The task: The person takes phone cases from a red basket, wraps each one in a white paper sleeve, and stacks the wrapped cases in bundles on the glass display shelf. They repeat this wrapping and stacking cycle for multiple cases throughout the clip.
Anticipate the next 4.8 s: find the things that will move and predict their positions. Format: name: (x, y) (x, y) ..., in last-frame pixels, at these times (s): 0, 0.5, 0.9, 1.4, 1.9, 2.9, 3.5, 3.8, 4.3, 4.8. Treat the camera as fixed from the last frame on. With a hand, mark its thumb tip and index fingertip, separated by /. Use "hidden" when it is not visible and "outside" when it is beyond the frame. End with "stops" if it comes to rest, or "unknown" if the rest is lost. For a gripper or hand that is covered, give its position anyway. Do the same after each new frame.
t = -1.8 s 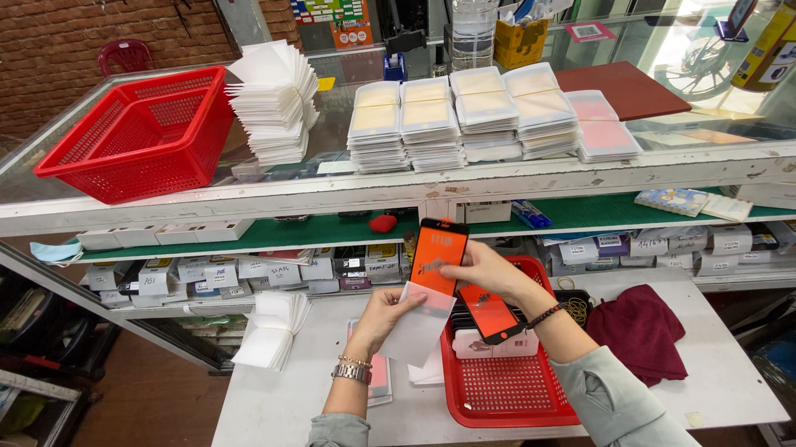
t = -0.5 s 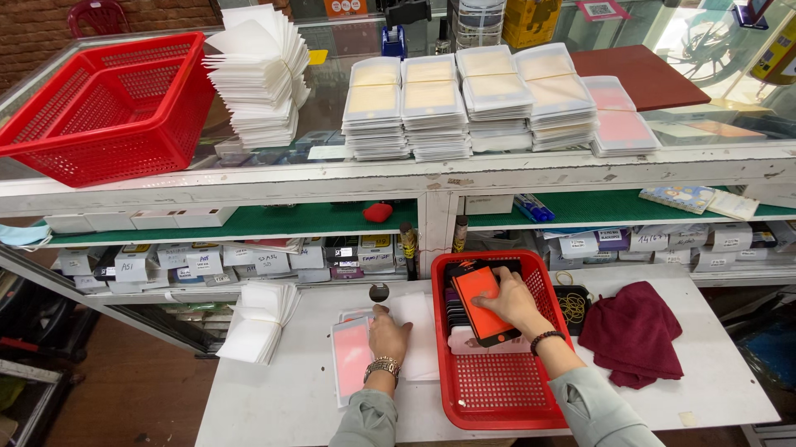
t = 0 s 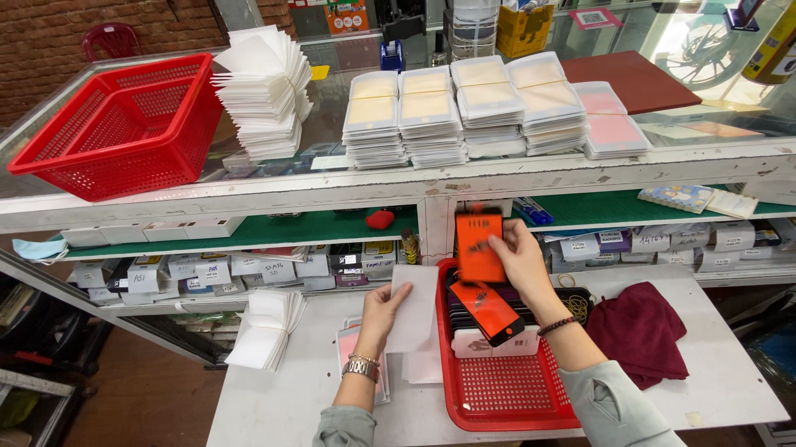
orange phone screen protector: (480, 247) (463, 231) (448, 245) (436, 279) (359, 363) stops
orange phone screen protector: (486, 310) (486, 310) (486, 310) (486, 310) (479, 303) (504, 283) (453, 301) (489, 270) (494, 241) (447, 274)
white paper sleeve: (412, 308) (423, 312) (420, 322) (424, 325) (358, 363) stops
white paper sleeve: hidden hidden hidden hidden (419, 339) (420, 336) (410, 299) (421, 308) (432, 318) (433, 329)
left hand: (413, 282)/(417, 287) (425, 287)/(430, 286) (418, 289)/(427, 288) (423, 286)/(430, 288) (354, 320)/(338, 303) (417, 310)/(399, 310) (405, 284)/(412, 283) (418, 285)/(419, 286) (434, 303)/(434, 299) (428, 302)/(436, 308)
right hand: (490, 235)/(493, 228) (486, 230)/(486, 218) (467, 239)/(471, 214) (449, 247)/(451, 218) (467, 307)/(500, 281) (492, 279)/(504, 266) (452, 299)/(450, 288) (494, 271)/(493, 254) (499, 249)/(509, 227) (454, 266)/(460, 238)

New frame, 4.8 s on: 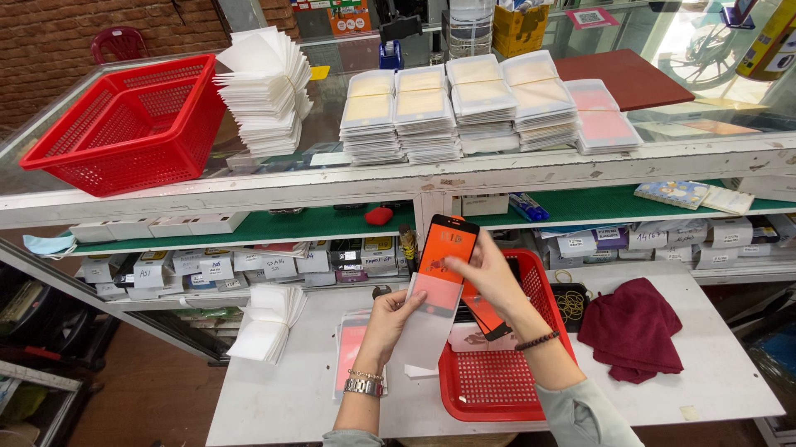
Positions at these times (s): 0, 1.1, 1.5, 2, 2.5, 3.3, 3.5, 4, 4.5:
orange phone screen protector: (442, 267) (348, 357) (348, 357) (348, 357) (348, 357) (348, 357) (348, 357) hidden hidden
orange phone screen protector: (486, 313) (482, 295) (496, 292) (446, 287) (481, 230) (466, 238) (447, 263) (395, 322) (355, 356)
orange phone screen protector: hidden hidden (476, 313) (476, 313) (476, 313) (476, 313) (476, 313) (476, 313) (470, 290)
white paper sleeve: (427, 320) (348, 357) (348, 357) (348, 357) (348, 357) (348, 357) (348, 357) hidden hidden
white paper sleeve: hidden (418, 328) (418, 329) (400, 286) (423, 312) (432, 320) (434, 322) (395, 322) (355, 356)
left hand: (423, 295)/(431, 301) (414, 323)/(388, 298) (421, 330)/(396, 315) (399, 287)/(404, 280) (430, 291)/(435, 291) (437, 301)/(442, 306) (440, 299)/(442, 309) (399, 289)/(392, 294) (421, 313)/(394, 306)
right hand: (448, 259)/(454, 232) (479, 297)/(494, 275) (492, 282)/(505, 275) (448, 280)/(446, 273) (487, 236)/(486, 218) (471, 244)/(471, 229) (453, 266)/(450, 241) (456, 272)/(466, 252) (472, 306)/(493, 276)

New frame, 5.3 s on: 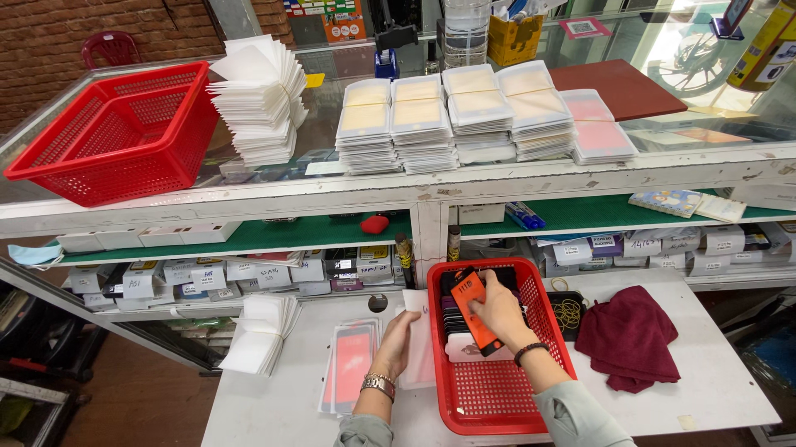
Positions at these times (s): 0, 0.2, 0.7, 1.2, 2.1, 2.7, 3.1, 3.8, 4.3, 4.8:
orange phone screen protector: (478, 313) (472, 307) (507, 251) (480, 269) (346, 367) (328, 376) stops
white paper sleeve: (418, 333) (437, 333) (432, 336) (434, 339) (348, 365) (328, 376) stops
white paper sleeve: hidden hidden hidden hidden (384, 306) (386, 310) (387, 313) (384, 295) (381, 313) (412, 339)
left hand: (421, 304)/(429, 307) (445, 303)/(443, 313) (439, 299)/(442, 300) (437, 304)/(441, 304) (355, 308)/(336, 297) (374, 309)/(366, 291) (372, 294)/(364, 279) (373, 299)/(376, 294) (377, 299)/(380, 293) (419, 334)/(390, 312)
right hand: (470, 304)/(481, 277) (464, 295)/(476, 276) (505, 239)/(509, 220) (481, 250)/(484, 232) (458, 290)/(456, 276) (465, 289)/(461, 279) (461, 290)/(457, 281) (451, 288)/(447, 280) (410, 291)/(408, 287) (436, 301)/(433, 292)

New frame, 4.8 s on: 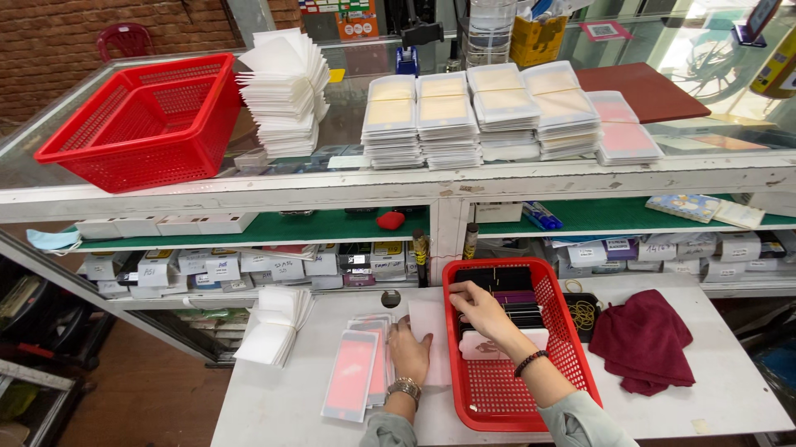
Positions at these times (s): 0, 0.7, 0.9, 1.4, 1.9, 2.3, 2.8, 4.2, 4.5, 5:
bundle of white paper sleeves: (275, 324) (277, 321) (302, 294) (424, 316) stops
stack of sleeved orange screen protectors: (361, 369) (361, 369) (361, 369) (361, 369) (359, 370) (355, 358) (347, 330) (351, 321) (396, 288) (507, 284)
left hand: (434, 330)/(405, 307) (303, 343)/(245, 296) (326, 320)/(261, 280) (418, 307)/(383, 282) (368, 344)/(339, 347) (375, 342)/(356, 329) (365, 334)/(347, 302) (368, 326)/(360, 309) (400, 289)/(394, 271) (501, 295)/(486, 270)
right hand: (453, 297)/(449, 289) (452, 297)/(449, 291) (454, 296)/(449, 289) (466, 293)/(462, 286) (364, 329)/(382, 332) (369, 331)/(366, 334) (375, 319)/(389, 285) (369, 322)/(378, 290) (410, 294)/(413, 275) (499, 302)/(506, 280)

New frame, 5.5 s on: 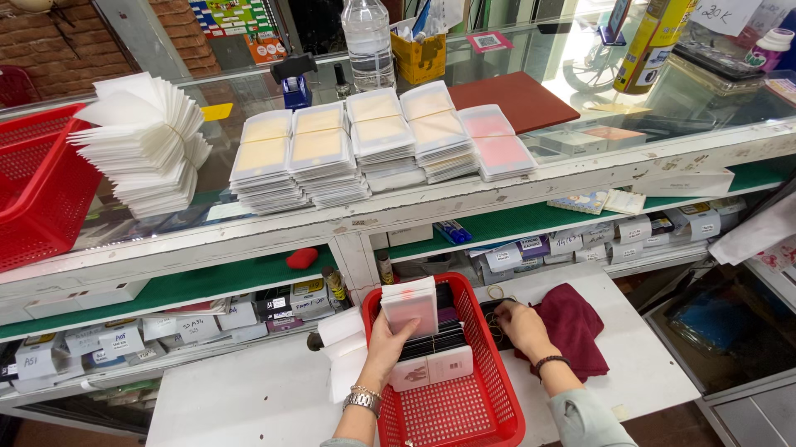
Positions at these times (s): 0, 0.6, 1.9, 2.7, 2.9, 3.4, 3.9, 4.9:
stack of sleeved orange screen protectors: (409, 308) (408, 305) (370, 337) (442, 274) (508, 227) (494, 134) stops
yellow rubber band: (499, 319) (502, 320) (406, 298) (441, 263) (508, 216) (492, 124) stops
left hand: (418, 320)/(409, 298) (414, 314)/(408, 299) (363, 328)/(373, 317) (425, 258)/(428, 245) (487, 219)/(478, 198) (480, 195)/(473, 181) (372, 274)/(384, 268) (345, 345)/(343, 355)
right hand: (496, 311)/(495, 302) (496, 312)/(500, 306) (447, 261)/(412, 274) (469, 285)/(468, 273) (531, 248)/(530, 222) (498, 128)/(523, 99) (402, 260)/(392, 261) (367, 350)/(364, 351)

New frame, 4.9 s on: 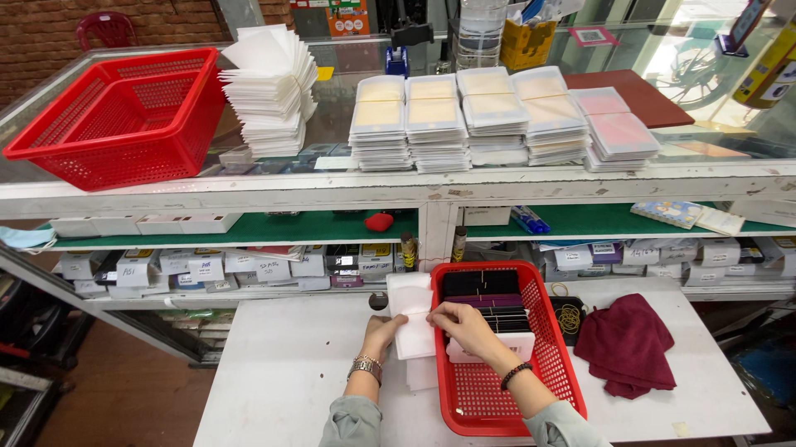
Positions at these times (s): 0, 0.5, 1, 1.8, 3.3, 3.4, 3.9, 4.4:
yellow rubber band: (414, 313) (394, 310) (397, 313) (483, 287) hidden hidden hidden hidden
pack of white screen protectors: (490, 348) (490, 348) (490, 348) (490, 348) (480, 346) (479, 343) (472, 310) (476, 317)
left hand: (415, 308)/(407, 318) (406, 318)/(398, 300) (402, 321)/(383, 283) (420, 326)/(389, 312) (479, 333)/(474, 334) (480, 314)/(476, 315) (476, 323)/(489, 312) (473, 335)/(483, 323)
right hand: (434, 316)/(430, 317) (406, 314)/(408, 306) (405, 309)/(400, 313) (488, 279)/(478, 280) (498, 364)/(495, 351) (503, 359)/(497, 343) (513, 310)/(503, 297) (481, 319)/(480, 317)

